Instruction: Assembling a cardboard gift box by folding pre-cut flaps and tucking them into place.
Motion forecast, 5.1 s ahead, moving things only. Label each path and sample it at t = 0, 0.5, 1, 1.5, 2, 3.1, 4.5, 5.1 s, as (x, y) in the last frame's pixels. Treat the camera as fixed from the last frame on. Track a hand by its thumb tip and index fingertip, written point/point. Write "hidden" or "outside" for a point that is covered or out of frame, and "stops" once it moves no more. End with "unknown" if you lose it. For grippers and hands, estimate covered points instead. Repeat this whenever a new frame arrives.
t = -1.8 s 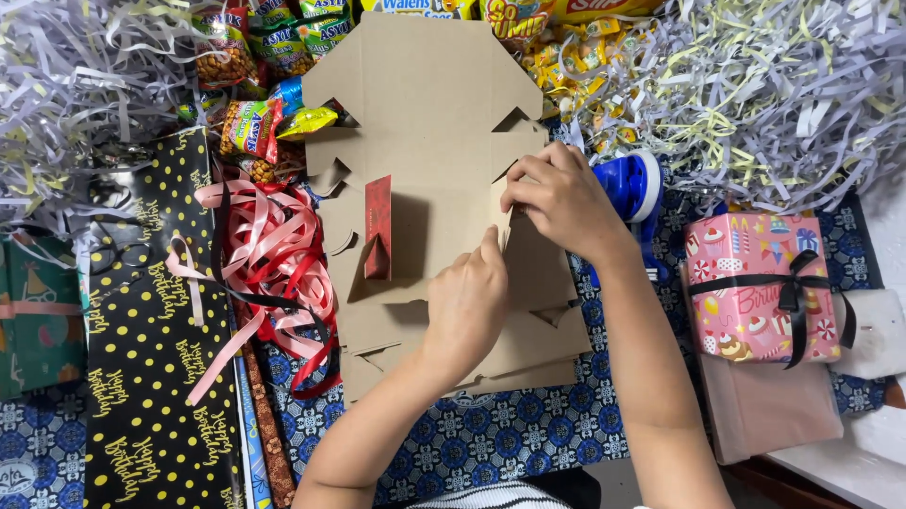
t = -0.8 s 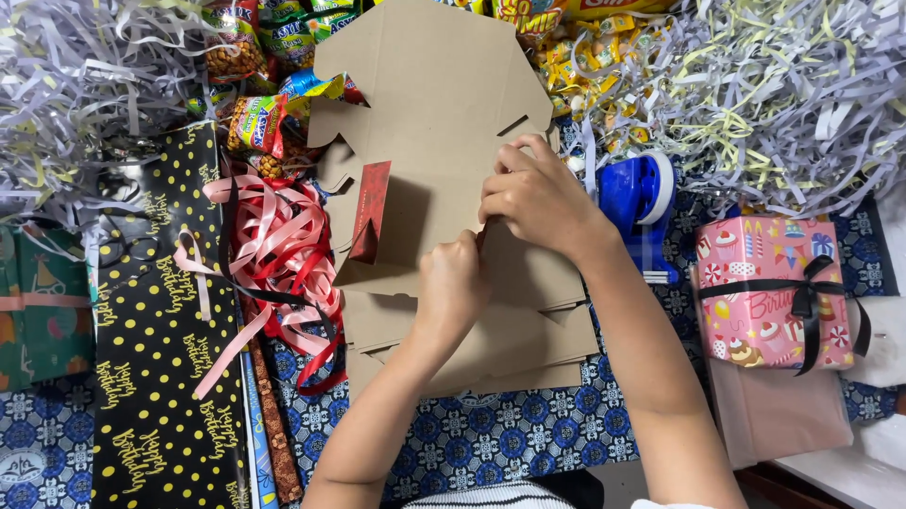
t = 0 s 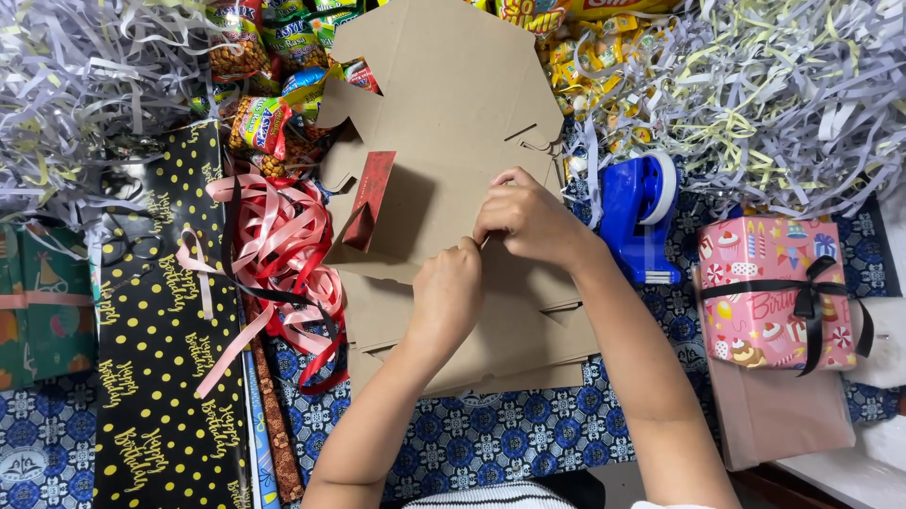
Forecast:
brown and red cardboard gift box: (436, 156) (437, 156) (439, 151) (440, 152) (441, 151) (465, 167) stops
left hand: (461, 274)/(463, 268) (461, 267)/(463, 265) (456, 263)/(454, 262) (467, 255)/(457, 264) (464, 256)/(462, 264) (456, 255)/(444, 254) (437, 260)/(420, 233) (427, 282)/(419, 272)
right hand: (504, 232)/(481, 240) (492, 227)/(472, 236) (490, 226)/(472, 224) (496, 223)/(473, 232) (484, 231)/(471, 240) (490, 220)/(487, 217) (482, 218)/(474, 222) (496, 220)/(485, 218)

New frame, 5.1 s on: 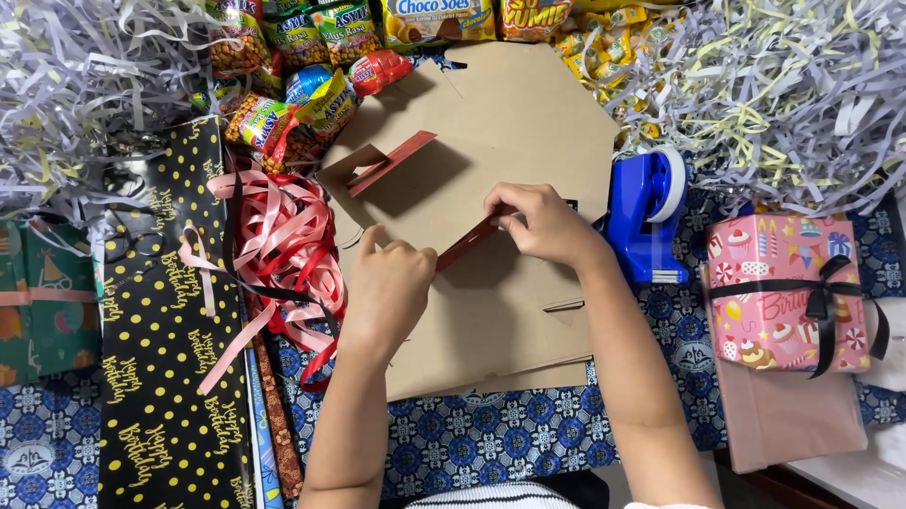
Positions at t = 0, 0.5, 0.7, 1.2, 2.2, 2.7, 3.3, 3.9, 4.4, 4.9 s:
brown and red cardboard gift box: (470, 163) (469, 163) (472, 163) (471, 176) (498, 174) (494, 178) (489, 181) (479, 184) stops
left hand: (429, 281)/(421, 271) (432, 275)/(426, 275) (444, 275)/(436, 269) (397, 210)/(339, 157) (446, 269)/(438, 249) (466, 276)/(455, 250) (430, 232)/(461, 195) (479, 250)/(465, 229) (484, 262)/(466, 230) (496, 264)/(471, 231)
right hand: (499, 219)/(487, 217) (479, 261)/(460, 246) (471, 252)/(462, 254) (493, 269)/(471, 285) (559, 248)/(587, 220) (555, 239)/(581, 196) (472, 286)/(473, 266) (502, 281)/(494, 268) (508, 282)/(502, 272) (502, 288)/(503, 281)

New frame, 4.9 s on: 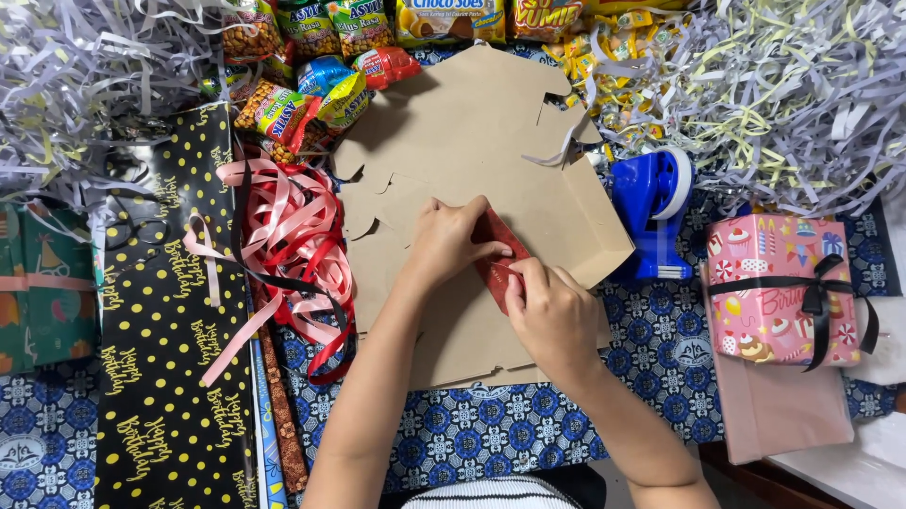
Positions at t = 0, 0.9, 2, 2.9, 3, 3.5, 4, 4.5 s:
left hand: (506, 257)/(482, 224) (491, 261)/(487, 224) (506, 236)/(473, 208) (499, 251)/(484, 229) stops
right hand: (515, 279)/(516, 272) (524, 275)/(525, 275) (489, 310)/(482, 312) (527, 264)/(521, 259) (528, 264)/(522, 259) (530, 262)/(524, 258) (514, 263)/(511, 266) (519, 259)/(515, 259)

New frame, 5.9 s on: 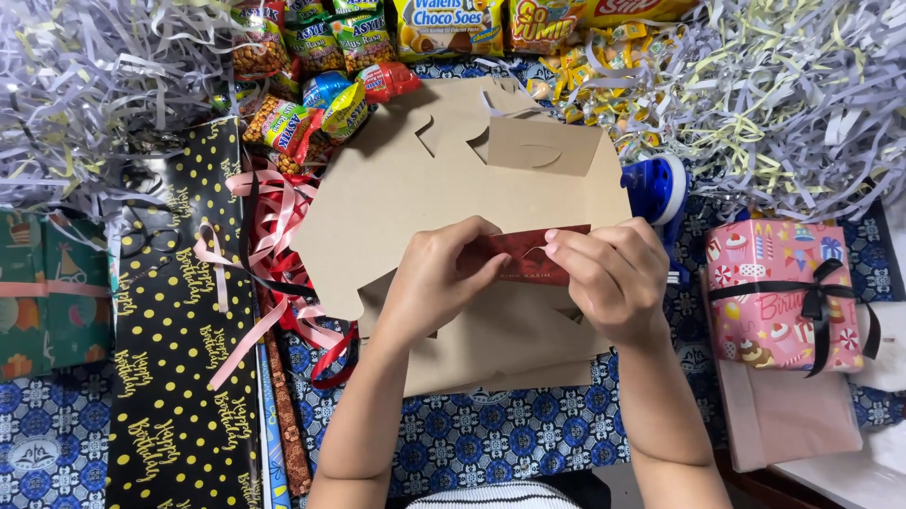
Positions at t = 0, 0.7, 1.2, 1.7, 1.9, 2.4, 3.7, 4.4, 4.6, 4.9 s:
left hand: (505, 262)/(501, 246) (503, 260)/(500, 245) (507, 247)/(504, 235) (509, 247)/(506, 234) (510, 251)/(510, 239) (507, 259)/(503, 247) (498, 283)/(508, 252) (507, 296)/(519, 284) (509, 290)/(521, 275) (509, 283)/(519, 268)
right hand: (564, 233)/(543, 245) (548, 248)/(540, 257) (558, 250)/(529, 265) (556, 246)/(532, 265) (555, 242)/(530, 268) (533, 262)/(528, 282) (538, 270)/(536, 264) (545, 270)/(550, 284) (548, 268)/(554, 282) (562, 296)/(569, 272)

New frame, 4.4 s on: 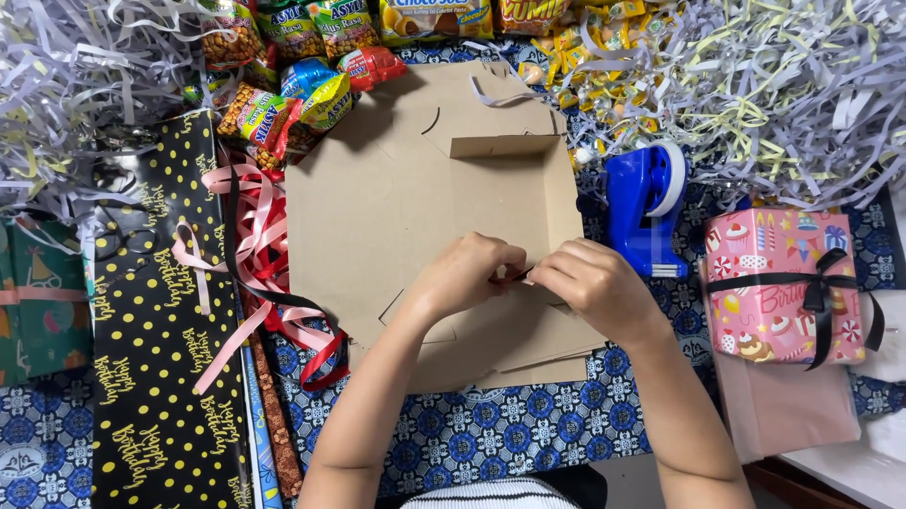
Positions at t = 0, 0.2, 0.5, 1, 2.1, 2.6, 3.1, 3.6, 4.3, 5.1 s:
brown and red cardboard gift box: (442, 209) (440, 210) (442, 210) (443, 211) (439, 211) (438, 212) (439, 210) (438, 214) (439, 220) (480, 191)
left hand: (498, 293)/(511, 281) (501, 287)/(512, 271) (500, 280)/(511, 264) (509, 289)/(524, 271) (520, 282)/(523, 266) (519, 271)/(525, 259) (517, 278)/(511, 268) (513, 273)/(509, 278) (519, 293)/(515, 288) (420, 214)/(385, 175)
right hand: (536, 268)/(541, 283) (539, 266)/(546, 280) (555, 294)/(562, 269) (578, 247)/(575, 268) (541, 264)/(555, 247) (556, 276)/(553, 246) (565, 256)/(566, 255) (556, 274)/(555, 265) (522, 141)/(518, 137) (611, 274)/(613, 260)

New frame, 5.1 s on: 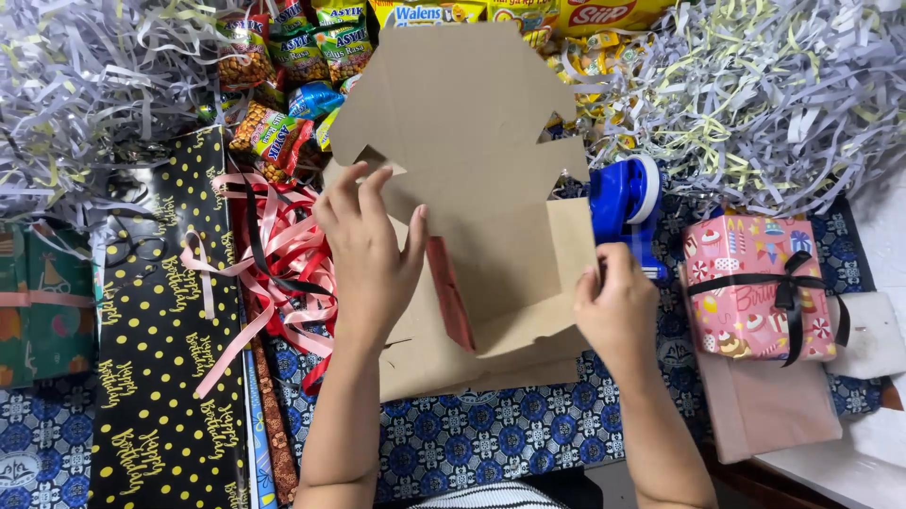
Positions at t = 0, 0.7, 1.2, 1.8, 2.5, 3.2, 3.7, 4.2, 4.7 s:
brown and red cardboard gift box: (474, 198) (459, 213) (460, 214) (464, 213) (456, 226) (462, 234) stops
left hand: (420, 212)/(390, 176) (520, 285)/(493, 265) (474, 260)/(486, 234) (490, 252)/(504, 230) (490, 254)/(493, 244) (488, 249)/(493, 224) (486, 229)/(494, 209) (405, 227)/(361, 238) (396, 224)/(361, 214)
right hand: (596, 272)/(597, 259) (536, 214)/(561, 176) (542, 199)/(550, 166) (521, 203)/(555, 162) (522, 217)/(495, 211) (514, 217)/(517, 207) (506, 219)/(505, 216) (518, 225)/(520, 218) (519, 224)/(521, 217)

